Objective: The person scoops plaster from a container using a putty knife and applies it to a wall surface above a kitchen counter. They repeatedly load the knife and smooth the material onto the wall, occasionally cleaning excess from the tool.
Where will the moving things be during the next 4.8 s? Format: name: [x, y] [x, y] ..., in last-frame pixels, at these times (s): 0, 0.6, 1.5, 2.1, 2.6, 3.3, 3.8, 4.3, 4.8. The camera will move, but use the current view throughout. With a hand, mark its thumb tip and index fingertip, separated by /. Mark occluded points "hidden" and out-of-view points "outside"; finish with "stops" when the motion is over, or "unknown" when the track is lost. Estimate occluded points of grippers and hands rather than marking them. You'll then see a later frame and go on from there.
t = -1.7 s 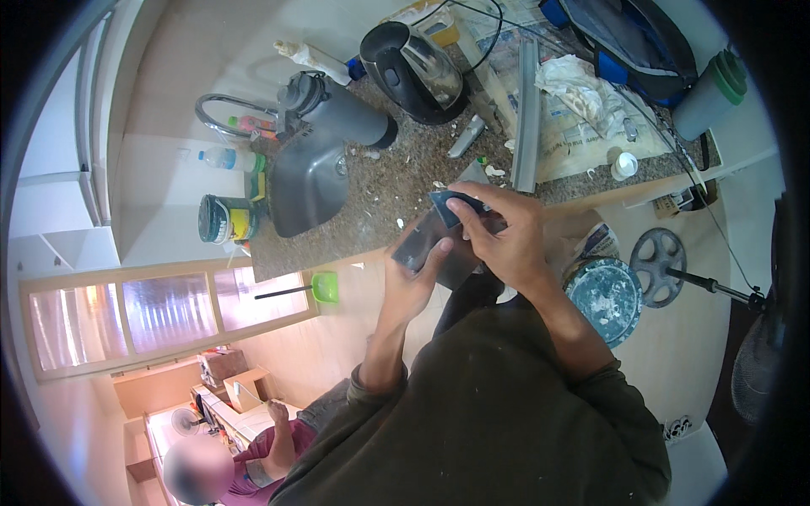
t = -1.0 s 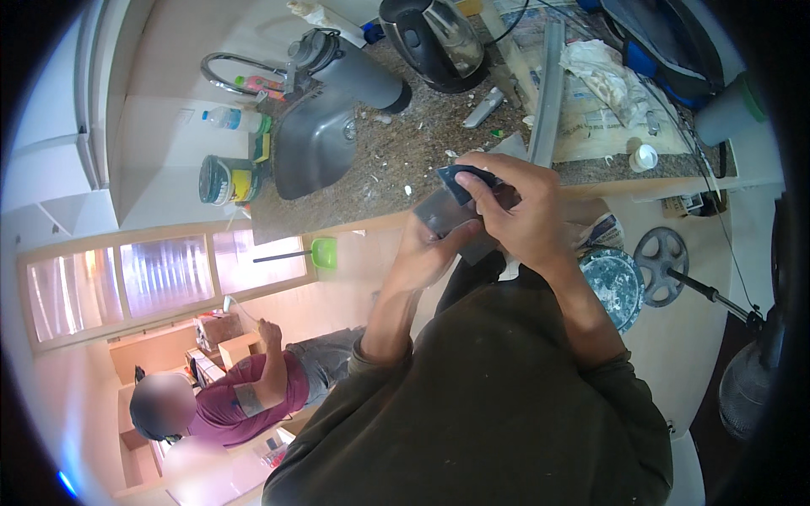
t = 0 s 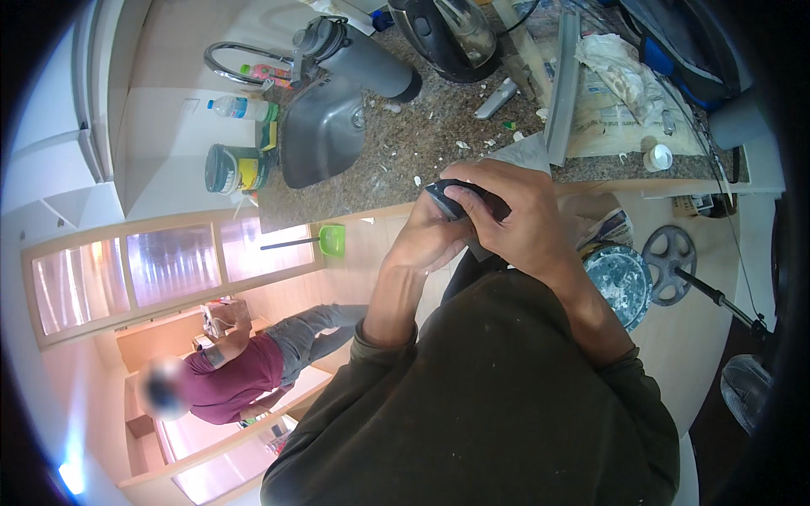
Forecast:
rectangular steel scraper blade: [487, 202] [476, 187] [478, 285] [366, 430] [399, 493] outside outside outside outside
dark blue plastic scraper: [461, 197] [522, 167] [456, 211] [368, 352] [395, 466] outside outside [540, 503] [432, 472]
plaster-stained blue plastic scraper: hidden hidden hidden outside outside outside outside [447, 498] [403, 475]
left hand: [480, 227]/[484, 186] [433, 180]/[443, 172] [445, 224]/[458, 243] [371, 357]/[387, 363] [398, 468]/[399, 464] outside/[520, 503] outside [536, 504]/[541, 497] [436, 479]/[437, 476]
right hand: [461, 192]/[454, 171] [521, 169]/[528, 160] [458, 207]/[458, 205] [489, 206]/[493, 182] [430, 404]/[436, 401] [451, 443]/[449, 437] [511, 500]/[515, 495] [451, 482]/[454, 478] [416, 456]/[421, 453]

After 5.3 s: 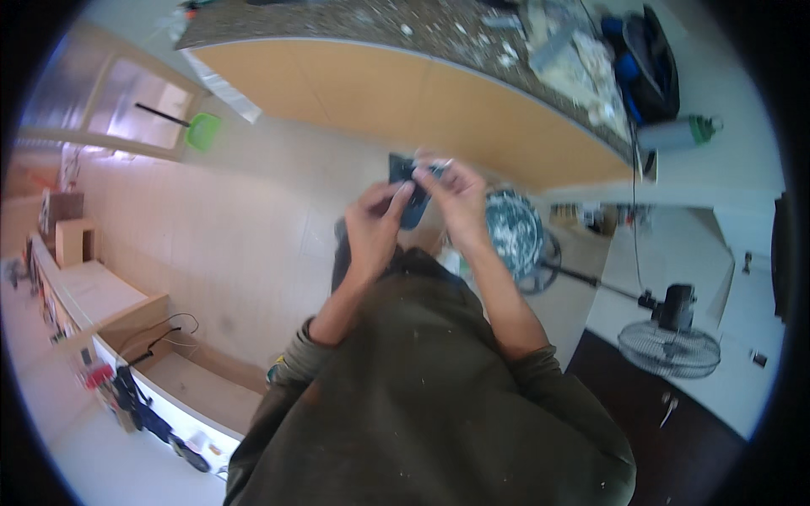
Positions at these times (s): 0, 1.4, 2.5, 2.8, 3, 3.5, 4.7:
dark blue plastic scraper: [402, 172] [454, 63] [455, 67] [456, 68] [456, 68] [459, 67] [465, 68]
plaster-stained blue plastic scraper: [414, 202] [463, 50] [462, 48] [461, 46] [463, 50] [447, 46] [451, 53]
left hand: [405, 192]/[404, 188] [456, 82]/[461, 85] [458, 83]/[463, 82] [458, 79]/[462, 82] [456, 87]/[462, 83] [459, 75]/[462, 82] [460, 76]/[462, 83]
right hand: [422, 175]/[422, 165] [459, 84]/[461, 73] [463, 84]/[463, 72] [467, 84]/[465, 69] [466, 85]/[466, 72] [471, 80]/[467, 62] [474, 86]/[470, 64]

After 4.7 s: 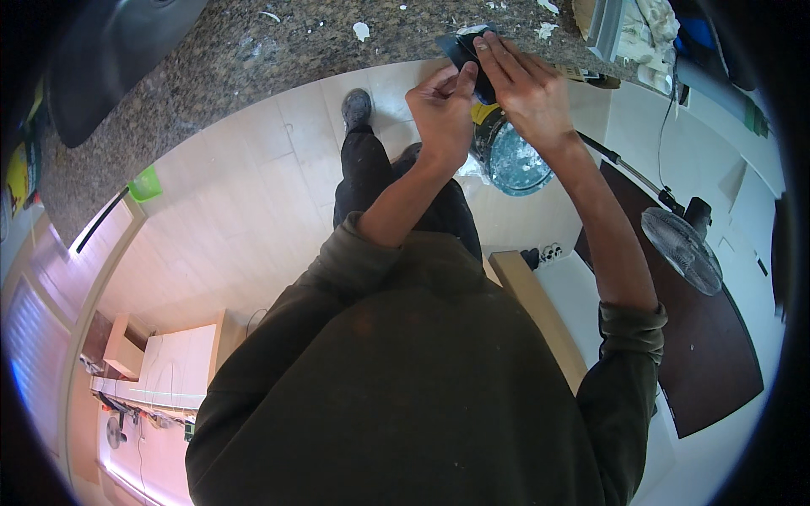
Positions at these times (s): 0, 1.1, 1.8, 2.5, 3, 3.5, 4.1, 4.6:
right hand: [495, 76]/[482, 43] [507, 73]/[479, 39] [486, 58]/[488, 23] [482, 80]/[477, 50] [479, 82]/[478, 55] [490, 80]/[487, 45] [503, 68]/[486, 35] [492, 81]/[480, 48]

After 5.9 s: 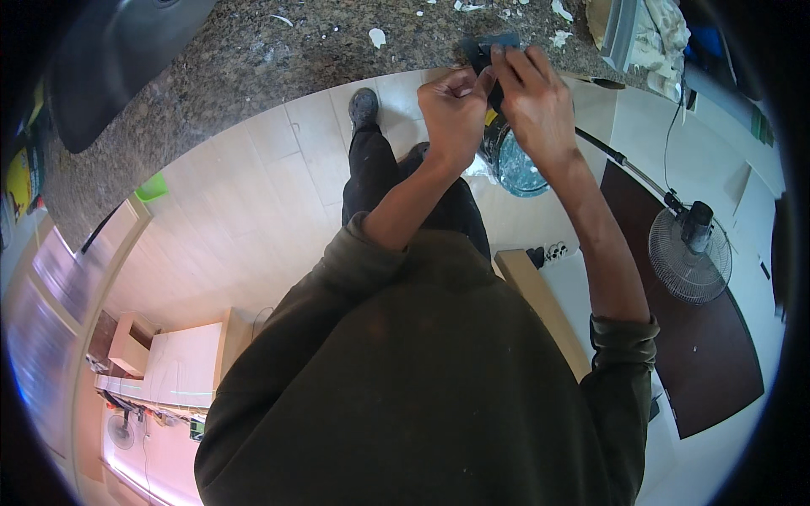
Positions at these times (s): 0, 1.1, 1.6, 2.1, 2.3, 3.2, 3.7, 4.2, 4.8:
dark blue plastic scraper: [490, 58] [501, 56] [501, 47] [495, 50] [492, 71] [487, 53] [480, 46] hidden hidden
plaster-stained blue plastic scraper: [480, 59] [495, 69] [491, 69] [491, 74] [492, 85] [482, 69] [478, 66] [471, 81] [455, 210]
left hand: [488, 75]/[485, 95] [492, 73]/[491, 80] [486, 72]/[481, 74] [484, 69]/[480, 76] [486, 72]/[482, 81] [483, 73]/[483, 79] [472, 83]/[476, 73] [465, 58]/[467, 66] [441, 222]/[445, 216]
right hand: [505, 88]/[498, 59] [528, 77]/[502, 43] [535, 70]/[498, 38] [532, 75]/[499, 41] [524, 88]/[491, 52] [500, 71]/[482, 36] [492, 65]/[486, 40] [482, 44]/[482, 32] [545, 95]/[541, 80]

